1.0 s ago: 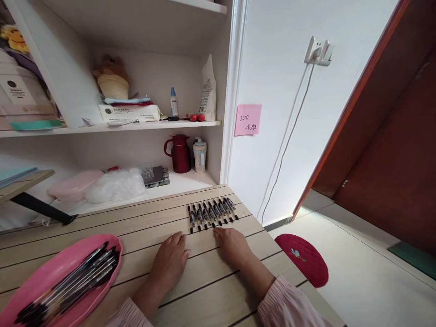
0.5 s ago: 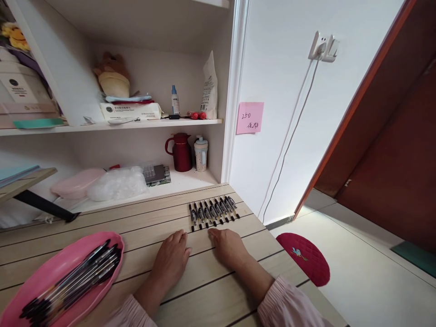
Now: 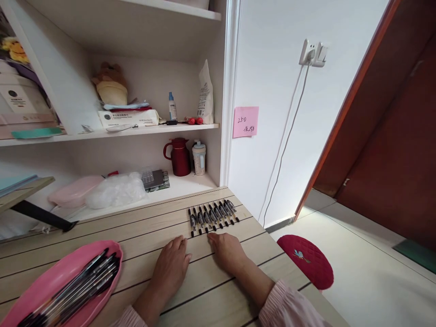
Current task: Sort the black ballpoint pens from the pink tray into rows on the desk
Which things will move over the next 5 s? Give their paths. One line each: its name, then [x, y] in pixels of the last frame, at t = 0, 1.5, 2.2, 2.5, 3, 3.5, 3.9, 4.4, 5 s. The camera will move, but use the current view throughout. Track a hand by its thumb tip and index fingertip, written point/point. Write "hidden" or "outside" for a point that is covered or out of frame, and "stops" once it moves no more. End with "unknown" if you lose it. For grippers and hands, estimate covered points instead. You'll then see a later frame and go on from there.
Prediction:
black ballpoint pen: hidden hidden outside [198, 315] [203, 291] [206, 274] [204, 287] [200, 297] [197, 297]
clear and black pen cap: hidden hidden [198, 293] [203, 290] hidden hidden hidden [210, 263] [212, 256]
left hand: [187, 256]/[188, 242] [81, 293]/[78, 294] outside/[190, 326] [208, 308]/[204, 293] unknown
right hand: [213, 242]/[213, 245] outside [223, 310]/[209, 298] [201, 263]/[196, 267] [197, 253]/[196, 264] [208, 237]/[206, 249] [209, 238]/[208, 240] [209, 239]/[200, 253] [197, 255]/[200, 259]

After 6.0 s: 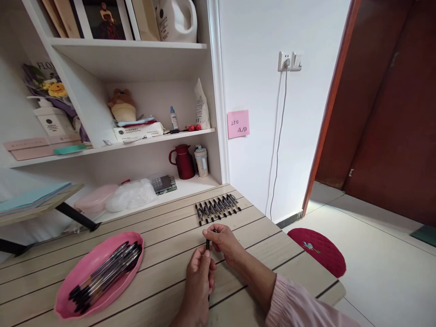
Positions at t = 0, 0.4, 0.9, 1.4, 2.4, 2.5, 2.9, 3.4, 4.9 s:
black ballpoint pen: [208, 263] [208, 263] [209, 268] [235, 253] [257, 229] stops
clear and black pen cap: [216, 231] [224, 237] [234, 245] [245, 253] hidden hidden hidden hidden hidden
left hand: [210, 250]/[212, 252] [211, 251]/[212, 252] [214, 252]/[213, 251] [232, 241]/[230, 236] [240, 288]/[242, 275] [240, 288]/[243, 275] [241, 287]/[243, 277] [240, 287]/[243, 277] [239, 264]/[237, 256]
right hand: [204, 230]/[208, 236] [204, 230]/[207, 236] [218, 217]/[216, 220] [238, 258]/[240, 258] [260, 231]/[258, 228] [260, 231]/[259, 228] [260, 231]/[258, 228] [260, 230]/[259, 227] [230, 230]/[234, 237]

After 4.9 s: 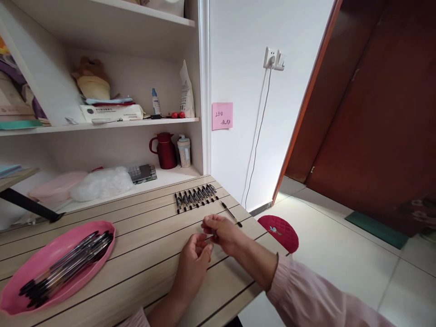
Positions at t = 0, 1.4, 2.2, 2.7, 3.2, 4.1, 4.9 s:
left hand: [211, 245]/[209, 239] [211, 249]/[214, 245] stops
right hand: [205, 216]/[208, 222] [234, 209]/[233, 208] [236, 208]/[235, 208] [236, 205]/[235, 206] [243, 216]/[240, 215] [241, 216]/[239, 218] [240, 210]/[241, 216]

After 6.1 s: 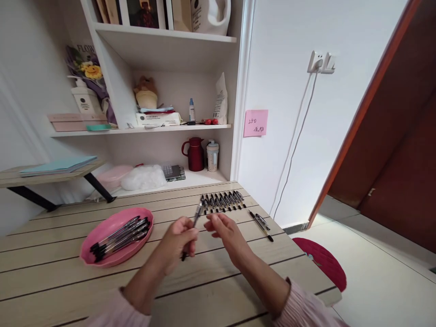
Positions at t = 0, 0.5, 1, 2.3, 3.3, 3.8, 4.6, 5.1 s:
black ballpoint pen: [193, 227] [207, 235] [205, 239] stops
clear and black pen cap: [200, 207] [212, 219] [216, 209] [248, 216] [252, 220] stops
left hand: [197, 229]/[191, 229] [214, 231]/[216, 228] [212, 231]/[213, 227] [212, 232]/[215, 227] stops
right hand: [215, 217]/[209, 224] [216, 204]/[213, 211] [213, 208]/[213, 214] [252, 224]/[253, 223] [259, 220]/[261, 222] [268, 233]/[274, 238] [251, 221]/[257, 223] [254, 222]/[259, 224]

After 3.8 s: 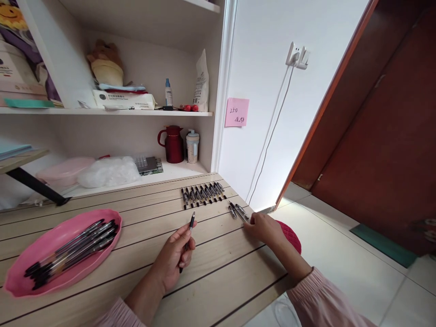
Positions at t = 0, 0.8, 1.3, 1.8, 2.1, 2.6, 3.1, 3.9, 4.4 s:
left hand: [193, 231]/[196, 224] [193, 231]/[197, 223] [194, 231]/[196, 222] [197, 233]/[201, 229] [200, 236]/[201, 235] stops
right hand: [247, 224]/[252, 228] [232, 213]/[236, 215] [235, 213]/[239, 215] [238, 207]/[237, 213] [200, 214]/[202, 222] [201, 216]/[205, 223] [202, 214]/[201, 220] stops

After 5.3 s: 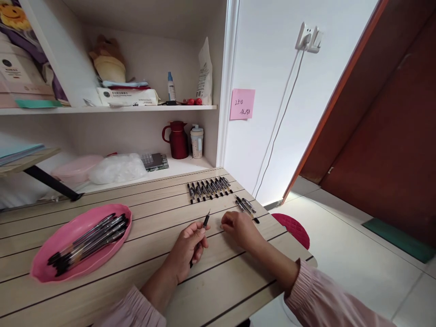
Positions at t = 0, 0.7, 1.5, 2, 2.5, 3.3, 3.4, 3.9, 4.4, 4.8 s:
black ballpoint pen: [200, 238] [199, 239] [201, 237] [198, 234] [199, 229] [243, 212] stops
left hand: [206, 229]/[209, 229] [207, 229]/[209, 228] [207, 228]/[210, 227] [203, 225]/[202, 221] [200, 222]/[199, 214] [200, 223]/[206, 219] stops
right hand: [224, 225]/[224, 228] [246, 220]/[246, 224] [248, 215]/[250, 218] [224, 240]/[223, 245] [212, 247]/[208, 247] [252, 225]/[252, 228] [252, 225]/[252, 227] [250, 224]/[251, 224] [250, 223]/[253, 227] [252, 223]/[255, 226]

